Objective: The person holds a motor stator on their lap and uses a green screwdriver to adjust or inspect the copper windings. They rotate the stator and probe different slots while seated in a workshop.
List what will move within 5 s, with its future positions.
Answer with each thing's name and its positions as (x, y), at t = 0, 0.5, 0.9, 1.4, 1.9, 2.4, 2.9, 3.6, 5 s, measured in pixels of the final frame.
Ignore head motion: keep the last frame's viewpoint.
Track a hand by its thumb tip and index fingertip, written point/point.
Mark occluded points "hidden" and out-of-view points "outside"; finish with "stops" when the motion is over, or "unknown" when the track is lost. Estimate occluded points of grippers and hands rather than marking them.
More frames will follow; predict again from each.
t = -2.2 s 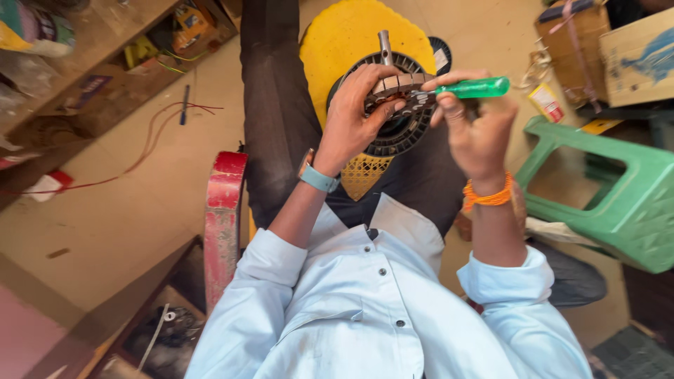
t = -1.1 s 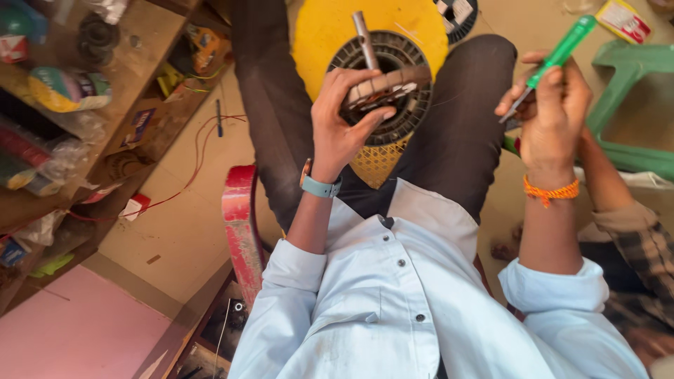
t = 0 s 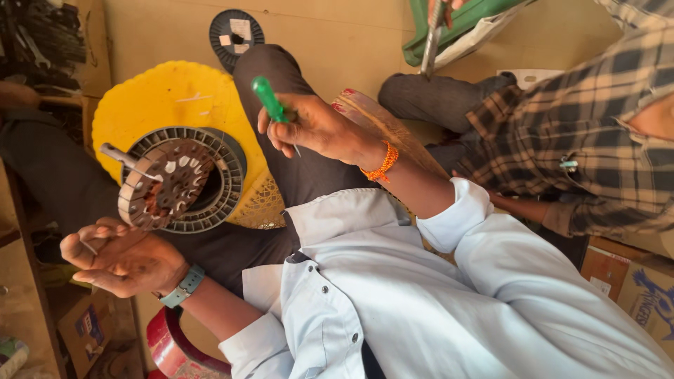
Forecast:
green-handled screwdriver: (275, 112) (242, 217) (167, 267) (87, 320) (80, 319) (76, 331) (79, 332) (99, 315) (97, 297)
smartphone: (433, 37) (433, 37) (433, 37) (433, 37) (433, 37) (433, 37) outside (106, 31) outside
left hand: (74, 280)/(77, 241) (229, 236)/(205, 215) unknown
right hand: (275, 131)/(263, 134) (269, 218)/(251, 187) (181, 303)/(153, 306) (198, 221)/(186, 230) (198, 255)/(170, 244) (326, 28)/outside outside outside outside

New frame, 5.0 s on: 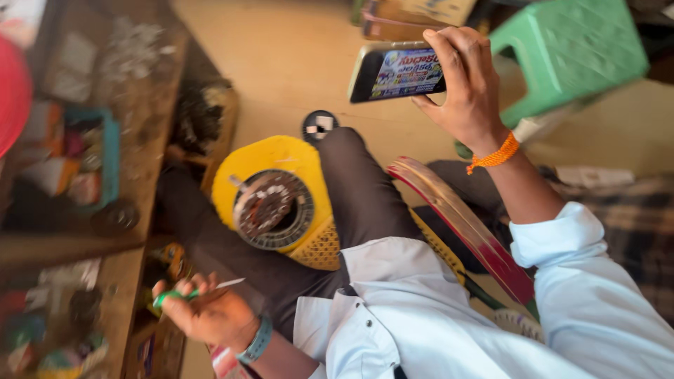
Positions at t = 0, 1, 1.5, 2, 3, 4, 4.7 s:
green-handled screwdriver: (192, 294) hidden hidden (192, 301) (323, 226) (265, 167) (257, 175)
smartphone: (400, 72) (577, 177) (586, 186) (571, 181) (541, 172) stops
right hand: (418, 95)/(433, 37) (558, 196)/(610, 171) (565, 201)/(621, 178) unknown

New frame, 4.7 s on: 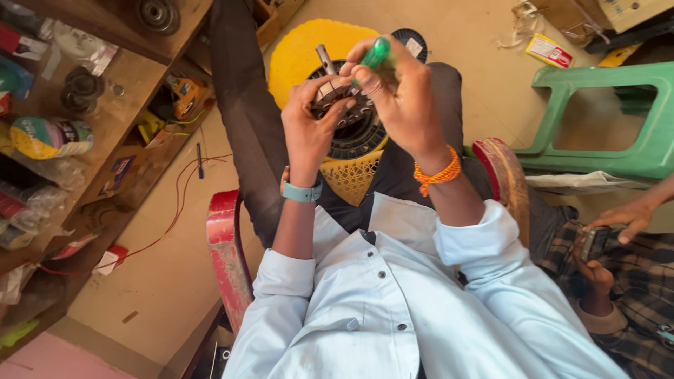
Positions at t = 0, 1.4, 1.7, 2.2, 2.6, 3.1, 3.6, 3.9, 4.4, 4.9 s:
green-handled screwdriver: (369, 62) outside (384, 151) (357, 186) (331, 180) (366, 144) (409, 136) (449, 128) (438, 43) (480, 99)
round motor stator with shaft: (340, 99) (319, 91) (324, 91) (322, 92) (318, 90) (318, 92) (313, 93) (334, 103) (354, 86) (371, 117)
left hand: (353, 101)/(334, 77) (252, 96)/(276, 75) (261, 113)/(286, 88) (248, 94)/(278, 82) (268, 78)/(280, 79) (268, 80)/(280, 82) (263, 81)/(276, 82) (298, 92)/(296, 79) (367, 99)/(343, 75) (385, 136)/(357, 107)
right hand: (357, 72)/(355, 58) outside (391, 195)/(356, 165) (345, 214)/(318, 211) (326, 202)/(306, 192) (355, 159)/(355, 145) (392, 143)/(395, 133) (424, 138)/(429, 121) (432, 62)/(439, 24) (468, 111)/(490, 77)

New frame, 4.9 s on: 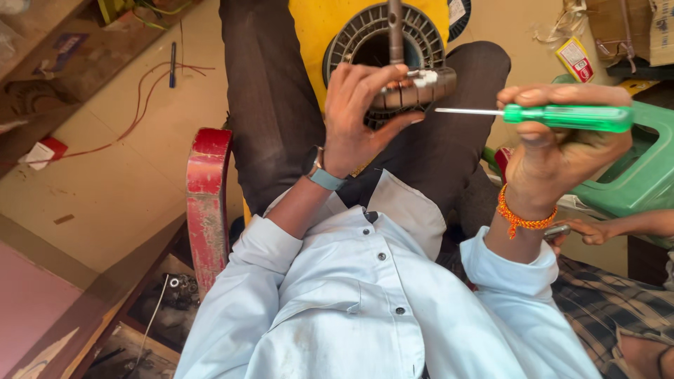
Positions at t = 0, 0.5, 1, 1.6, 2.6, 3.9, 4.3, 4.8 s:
green-handled screwdriver: (542, 116) (497, 136) (468, 150) (479, 121) (479, 43) (519, 77) (496, 85) (602, 10)
round motor stator with shaft: (409, 91) (404, 104) (410, 102) (409, 98) (400, 61) (398, 64) (388, 62) (394, 60)
left hand: (414, 115)/(399, 75) (413, 125)/(404, 109) (414, 123)/(412, 95) (416, 117)/(422, 87) (404, 74)/(407, 40) (374, 74)/(395, 54) (355, 75)/(390, 60) (367, 71)/(368, 61)
right hand: (528, 126)/(561, 92) (477, 143)/(509, 120) (440, 138)/(467, 127) (445, 116)/(466, 103) (447, 51)/(468, 26) (520, 71)/(515, 66) (492, 81)/(487, 75) (569, 19)/outside

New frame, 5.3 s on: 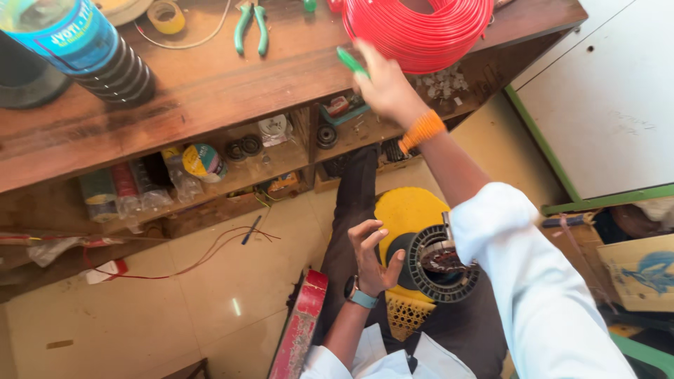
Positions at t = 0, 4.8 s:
left hand: (403, 249)/(384, 230) (370, 202)/(366, 200)
right hand: (362, 77)/(359, 40) (519, 308)/(507, 298)

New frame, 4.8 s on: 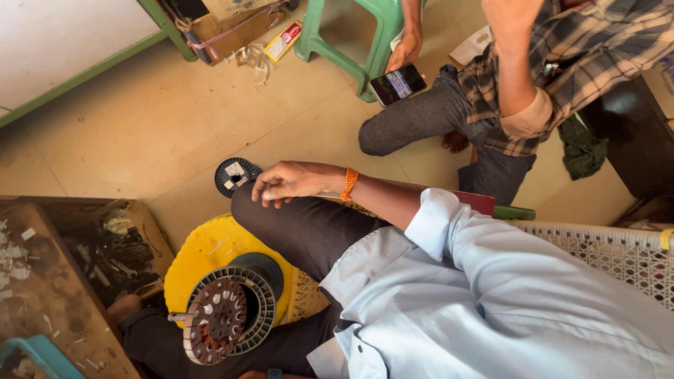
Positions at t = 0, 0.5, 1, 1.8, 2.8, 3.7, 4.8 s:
round motor stator with shaft: (215, 321) (215, 321) (214, 324) (217, 329) (213, 329) (262, 306) (222, 312)
left hand: (175, 373)/(177, 365) outside (204, 364)/(191, 367) outside (229, 349)/(198, 370) (282, 309)/(226, 345) (202, 341)/(171, 329)
right hand: (265, 196)/(259, 201) (268, 210)/(263, 210) (218, 278)/(222, 270) (260, 232)/(245, 224) (344, 249)/(336, 251) (246, 295)/(236, 326) (199, 281)/(191, 270)

